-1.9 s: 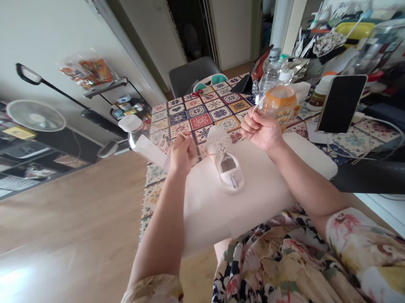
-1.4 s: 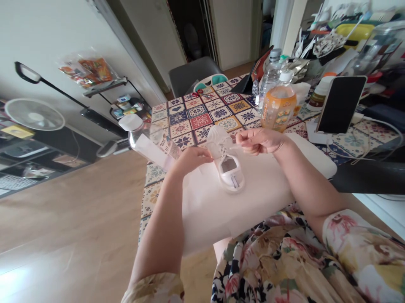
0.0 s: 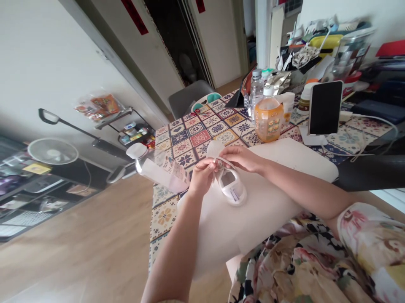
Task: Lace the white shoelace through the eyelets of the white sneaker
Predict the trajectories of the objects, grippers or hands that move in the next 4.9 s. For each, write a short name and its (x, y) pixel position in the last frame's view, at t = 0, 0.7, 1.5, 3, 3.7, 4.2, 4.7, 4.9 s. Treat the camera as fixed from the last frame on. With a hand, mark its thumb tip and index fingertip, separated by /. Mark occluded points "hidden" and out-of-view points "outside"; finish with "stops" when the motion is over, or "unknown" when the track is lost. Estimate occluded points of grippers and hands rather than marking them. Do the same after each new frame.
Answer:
white shoelace: (219, 162) (220, 161) (220, 163) (220, 166) (228, 162) (228, 169) (225, 166) (224, 165)
left hand: (216, 166)/(215, 165) (223, 165)/(217, 155) (221, 162)/(216, 161) (217, 160)/(213, 164) (227, 173)/(222, 170) (228, 172)/(219, 173) (225, 170)/(223, 173) (215, 168)/(215, 176)
right hand: (221, 158)/(220, 161) (218, 162)/(223, 158) (220, 165)/(220, 162) (226, 182)/(229, 178) (257, 145)/(253, 150) (233, 171)/(231, 170) (229, 171)/(230, 172) (228, 164)/(232, 167)

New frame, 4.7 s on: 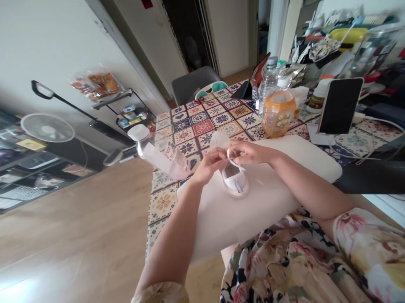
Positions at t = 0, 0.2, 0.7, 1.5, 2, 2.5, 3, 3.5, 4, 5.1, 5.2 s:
left hand: (229, 161)/(225, 165) (219, 158)/(218, 166) (181, 150)/(194, 156) (174, 152)/(189, 152) (176, 155)/(187, 152) (174, 154)/(187, 153) (173, 152)/(180, 153) (229, 155)/(226, 145) (230, 154)/(226, 153) (223, 150)/(222, 151) (226, 151)/(221, 152)
right hand: (232, 163)/(233, 163) (233, 155)/(237, 158) (253, 132)/(252, 138) (271, 122)/(264, 110) (286, 106)/(279, 102) (237, 163)/(234, 156) (274, 127)/(270, 131) (226, 153)/(225, 154) (226, 147)/(231, 151) (225, 160)/(227, 158) (223, 161)/(225, 159)

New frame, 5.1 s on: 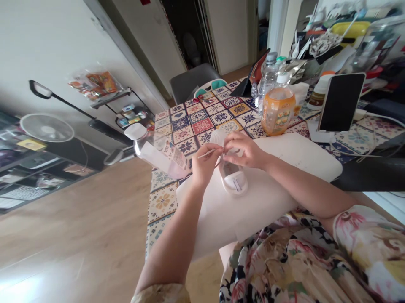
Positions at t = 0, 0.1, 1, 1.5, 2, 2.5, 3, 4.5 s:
left hand: (222, 149)/(221, 150) (225, 150)/(220, 151) (211, 155)/(202, 159) (218, 164)/(214, 169) (213, 165)/(211, 167) (222, 155)/(220, 152) (226, 156)/(223, 149) (226, 155)/(221, 154)
right hand: (224, 158)/(226, 156) (222, 160)/(224, 158) (241, 140)/(247, 139) (236, 161)/(241, 161) (242, 151)/(244, 151) (224, 149)/(223, 150) (223, 151)/(224, 150) (224, 144)/(227, 148)

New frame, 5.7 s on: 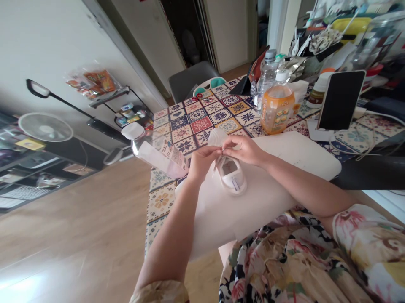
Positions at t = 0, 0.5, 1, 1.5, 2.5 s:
white shoelace: (221, 153) (222, 156) (224, 155) (229, 161) (227, 160)
left hand: (223, 151)/(221, 150) (219, 151)/(212, 147) (209, 145)/(207, 143) (226, 162)/(223, 160) (222, 161)/(222, 160)
right hand: (222, 151)/(224, 151) (231, 168)/(235, 166) (229, 161)/(228, 157) (263, 163)/(262, 164) (230, 160)/(231, 158)

